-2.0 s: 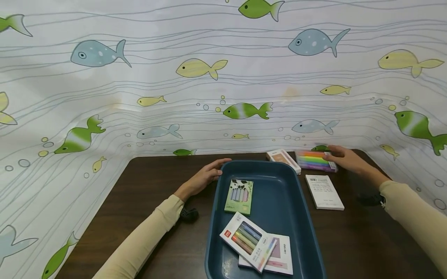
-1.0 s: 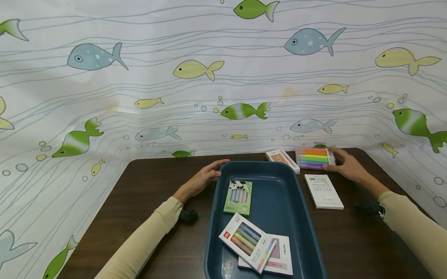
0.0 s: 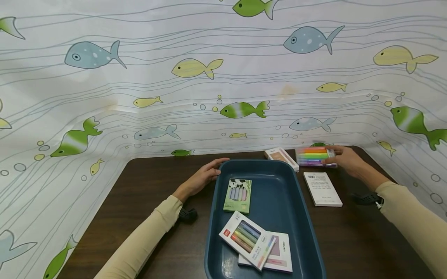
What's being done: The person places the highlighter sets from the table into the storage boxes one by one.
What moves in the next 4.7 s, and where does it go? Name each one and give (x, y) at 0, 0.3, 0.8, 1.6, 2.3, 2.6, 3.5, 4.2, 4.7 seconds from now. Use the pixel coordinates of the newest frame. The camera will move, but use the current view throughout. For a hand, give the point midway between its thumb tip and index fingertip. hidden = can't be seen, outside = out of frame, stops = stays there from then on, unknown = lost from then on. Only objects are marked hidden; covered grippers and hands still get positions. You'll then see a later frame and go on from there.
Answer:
clear pack of rainbow highlighters: (316, 157) (316, 157) (316, 154) (302, 144) (279, 158) (270, 165) (250, 187) (241, 191) (242, 188)
right hand: (323, 154) (325, 152) (326, 149) (313, 141) (291, 151) (282, 155) (255, 169) (246, 175) (246, 171)

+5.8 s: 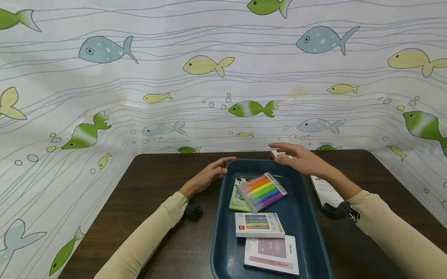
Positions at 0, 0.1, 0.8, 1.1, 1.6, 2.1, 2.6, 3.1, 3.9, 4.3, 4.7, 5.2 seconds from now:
white highlighter box with tan panel: (279, 155) (279, 155) (279, 155) (279, 155) (279, 155) (281, 153) (283, 156) (283, 153) (290, 156) (293, 152) (295, 145) (294, 143)
right hand: (271, 153) (271, 153) (280, 149) (285, 148) (286, 153) (286, 161) (286, 163) (286, 157) (291, 158) (294, 153) (297, 145) (297, 142)

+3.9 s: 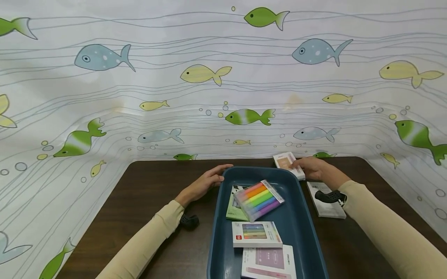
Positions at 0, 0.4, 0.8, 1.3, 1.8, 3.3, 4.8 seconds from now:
white highlighter box with tan panel: (289, 166) (292, 161) (294, 155) (294, 153) (281, 163) (266, 189) (264, 264)
right hand: (288, 166) (291, 161) (294, 153) (294, 150) (283, 156) (264, 176) (267, 177)

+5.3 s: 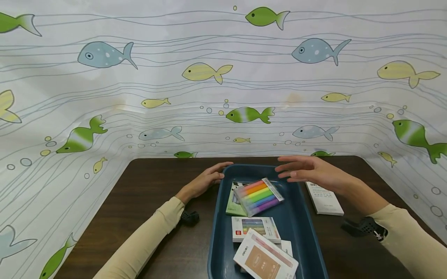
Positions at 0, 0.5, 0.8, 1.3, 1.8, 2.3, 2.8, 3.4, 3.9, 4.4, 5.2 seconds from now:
white highlighter box with barcode and text: (324, 198) (324, 198) (324, 198) (324, 198) (324, 198) (326, 198) (327, 197) (329, 201) stops
right hand: (283, 168) (297, 157) (304, 162) (313, 176) (320, 191) (323, 195) (322, 192) (327, 189) (326, 189) (327, 186) (324, 184)

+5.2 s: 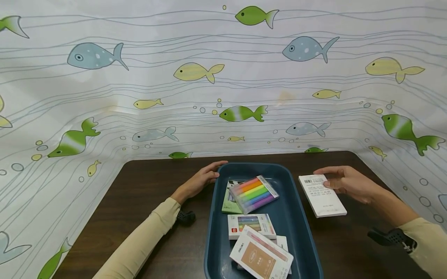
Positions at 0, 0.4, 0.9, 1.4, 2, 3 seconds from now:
white highlighter box with barcode and text: (322, 195) (319, 194) (316, 192) (308, 190) (305, 189) (284, 192)
right hand: (318, 180) (315, 179) (311, 176) (304, 175) (301, 175) (279, 176)

